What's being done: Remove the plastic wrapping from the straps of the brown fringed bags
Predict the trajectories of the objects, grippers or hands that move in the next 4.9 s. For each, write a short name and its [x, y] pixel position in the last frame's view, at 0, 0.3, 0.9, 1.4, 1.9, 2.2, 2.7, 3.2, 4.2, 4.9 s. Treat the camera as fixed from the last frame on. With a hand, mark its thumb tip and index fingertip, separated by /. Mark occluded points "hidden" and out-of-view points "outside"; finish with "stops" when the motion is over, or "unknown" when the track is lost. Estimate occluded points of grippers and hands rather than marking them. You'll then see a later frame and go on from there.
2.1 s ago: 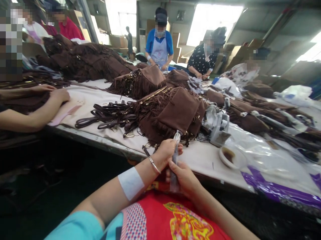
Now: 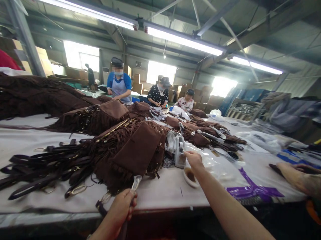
left hand: [138, 188]/[137, 196] [139, 188]/[138, 197] [135, 191]/[135, 200] [138, 189]/[137, 198] [129, 199]/[131, 207] [127, 203]/[130, 207] [126, 203]/[125, 204] [125, 206]/[123, 199] [127, 202]/[130, 206] [128, 200]/[134, 196]
right hand: [183, 152]/[182, 154] [184, 159]/[182, 161] [184, 161]/[183, 163] [185, 163]/[183, 166] [132, 194]/[135, 204] [131, 196]/[133, 203] [127, 194]/[133, 197] [127, 199]/[129, 204] [132, 205]/[131, 211] [132, 203]/[133, 205]

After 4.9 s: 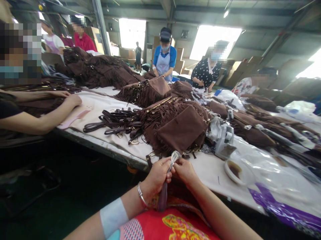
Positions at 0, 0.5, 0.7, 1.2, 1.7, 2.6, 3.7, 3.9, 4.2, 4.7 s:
left hand: [172, 161]/[176, 161] [172, 168]/[171, 160] [171, 165]/[173, 170] [178, 170]/[177, 172] [177, 171]/[177, 173] [173, 170]/[172, 173] [170, 163]/[168, 152] [176, 167]/[177, 156] [169, 164]/[169, 167] [167, 161]/[165, 170]
right hand: [172, 165]/[172, 167] [175, 168]/[175, 169] [178, 170]/[176, 170] [177, 171]/[177, 170] [178, 174]/[178, 173] [178, 173]/[175, 174] [174, 171]/[171, 172] [173, 170]/[172, 176] [173, 174]/[172, 170] [185, 163]/[183, 157]

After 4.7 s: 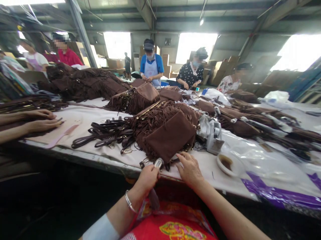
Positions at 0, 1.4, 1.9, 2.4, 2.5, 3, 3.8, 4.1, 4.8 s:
small clear plastic sleeve: hidden hidden hidden [256, 165] [241, 166] [174, 169] [179, 173] [174, 175] [175, 181]
left hand: [160, 165]/[159, 175] [174, 161]/[175, 160] unknown
right hand: [177, 165]/[175, 158] [176, 170]/[173, 176] [255, 159]/[252, 161] [251, 167]/[249, 173] [237, 169]/[236, 175] [174, 178]/[178, 184] [181, 183]/[184, 191] [177, 185]/[180, 192] [174, 164]/[174, 169]

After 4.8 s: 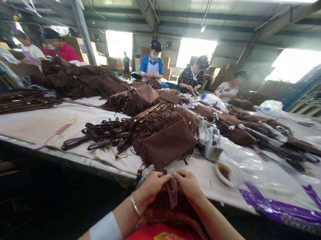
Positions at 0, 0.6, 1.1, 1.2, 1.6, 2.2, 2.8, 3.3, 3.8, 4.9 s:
small clear plastic sleeve: [173, 191] [172, 192] [179, 197] [178, 197] [176, 198] [171, 196] [167, 186] [166, 187] [157, 180] hidden
left hand: [173, 176]/[173, 180] [172, 177]/[173, 180] [169, 165]/[168, 171] [169, 166]/[169, 172] [168, 168]/[169, 174] [168, 173]/[170, 173] [160, 173]/[161, 176] [162, 171]/[164, 177] [160, 175]/[162, 181] [160, 181]/[160, 188]
right hand: [172, 173]/[171, 178] [172, 174]/[172, 180] [175, 185]/[179, 192] [174, 185]/[178, 192] [174, 185]/[176, 192] [167, 175]/[166, 182] [164, 173]/[166, 183] [162, 178]/[166, 190] [172, 179]/[168, 177] [163, 176]/[157, 171]

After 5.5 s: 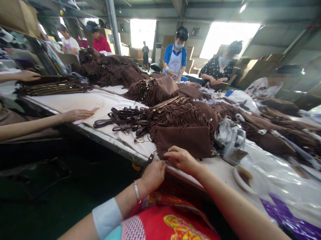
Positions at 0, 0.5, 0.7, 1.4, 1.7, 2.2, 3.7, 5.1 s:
brown fringed bag with wrist strap: [183, 141] [184, 141] [184, 141] [184, 141] [181, 142] [187, 139] [186, 144] [188, 147]
small clear plastic sleeve: hidden [156, 183] [158, 181] [164, 167] [163, 169] [163, 171] [169, 168] [163, 182]
left hand: [166, 165]/[167, 169] [169, 161]/[166, 169] [168, 163]/[163, 167] [168, 163]/[167, 172] [168, 163]/[166, 171] [168, 153]/[168, 158] [168, 160]/[167, 164] [168, 164]/[167, 170]
right hand: [170, 158]/[163, 157] [166, 167]/[169, 164] [168, 168]/[168, 165] [183, 163]/[178, 161] [250, 160]/[247, 157] [242, 163]/[237, 158] [169, 165]/[169, 174] [168, 173]/[166, 180]

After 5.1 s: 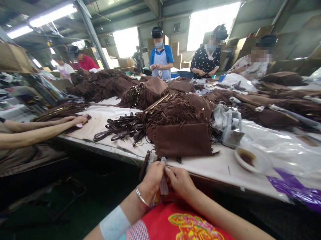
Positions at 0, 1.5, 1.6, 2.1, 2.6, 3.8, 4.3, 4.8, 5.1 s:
small clear plastic sleeve: [164, 178] [162, 172] [162, 168] [163, 163] [163, 163] [164, 152] [162, 153] [165, 157] [164, 158]
left hand: [166, 160]/[166, 166] [165, 162]/[166, 169] [164, 162]/[166, 168] [164, 159]/[164, 167] [164, 162]/[167, 169] [164, 151]/[166, 157] [164, 151]/[165, 157] [164, 158]/[166, 162] [161, 161]/[166, 162]
right hand: [167, 168]/[166, 176] [167, 163]/[164, 162] [167, 160]/[165, 163] [167, 164]/[165, 162] [166, 162]/[168, 165] [237, 121]/[237, 127] [240, 137]/[241, 139] [171, 159]/[175, 167] [164, 156]/[168, 163]

